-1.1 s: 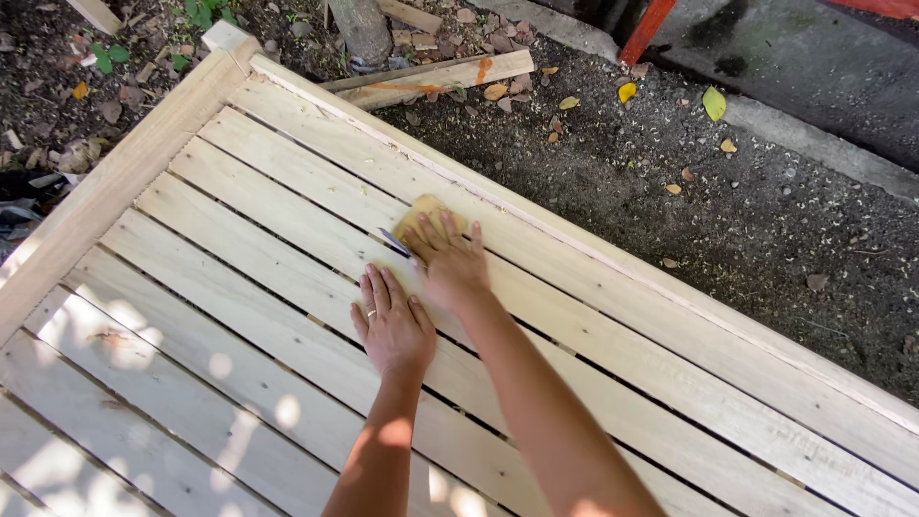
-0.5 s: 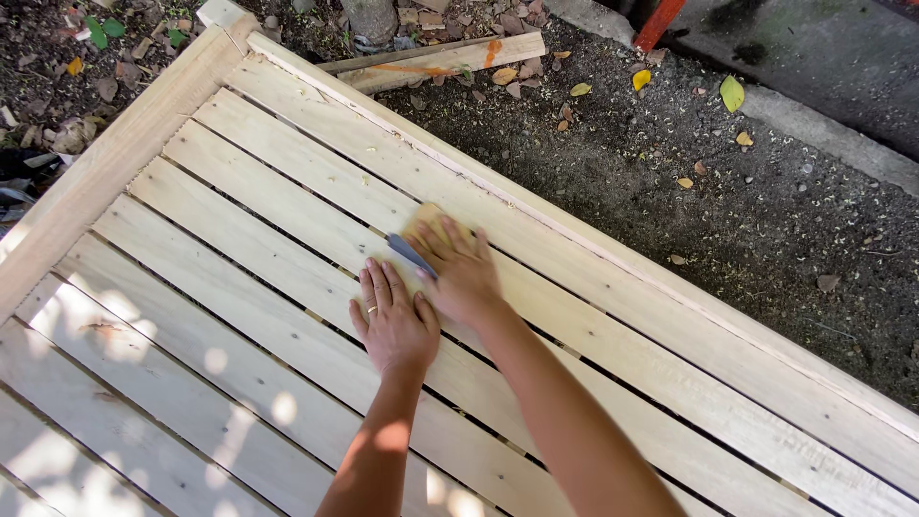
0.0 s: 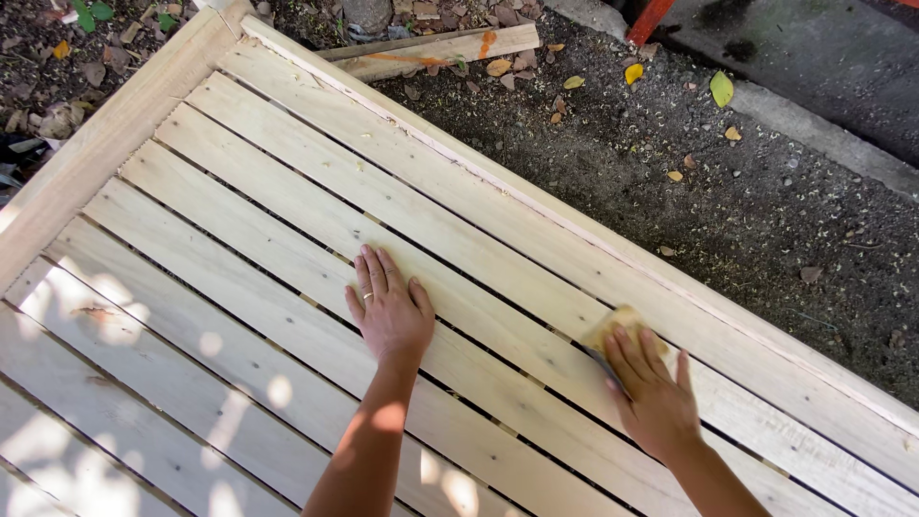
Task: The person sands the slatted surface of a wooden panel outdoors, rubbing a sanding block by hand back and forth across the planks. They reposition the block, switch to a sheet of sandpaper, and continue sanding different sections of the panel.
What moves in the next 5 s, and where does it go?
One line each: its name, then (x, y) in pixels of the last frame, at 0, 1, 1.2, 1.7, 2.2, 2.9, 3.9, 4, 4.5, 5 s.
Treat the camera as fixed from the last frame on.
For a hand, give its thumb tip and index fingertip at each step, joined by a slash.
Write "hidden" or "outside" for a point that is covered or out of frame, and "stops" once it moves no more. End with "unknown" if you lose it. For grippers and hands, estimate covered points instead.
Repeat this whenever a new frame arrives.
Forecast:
yellow-brown sandpaper pad: (623, 346) (461, 227) (452, 226) (478, 237) (656, 396) (490, 348) (326, 230) (299, 170) (310, 375) (375, 302)
left hand: (411, 281)/(376, 251) (410, 281)/(375, 250) (409, 279)/(376, 247) (412, 282)/(377, 250) (348, 246)/(320, 199) (241, 315)/(194, 277) (208, 355)/(138, 342) (197, 360)/(122, 348) (164, 391)/(117, 367) (228, 332)/(186, 303)
right hand: (604, 376)/(600, 329) (452, 259)/(450, 224) (449, 264)/(446, 227) (472, 270)/(464, 234) (638, 436)/(627, 379) (472, 392)/(474, 338) (321, 269)/(304, 223) (277, 206)/(269, 160) (316, 411)/(280, 375) (369, 352)/(344, 303)

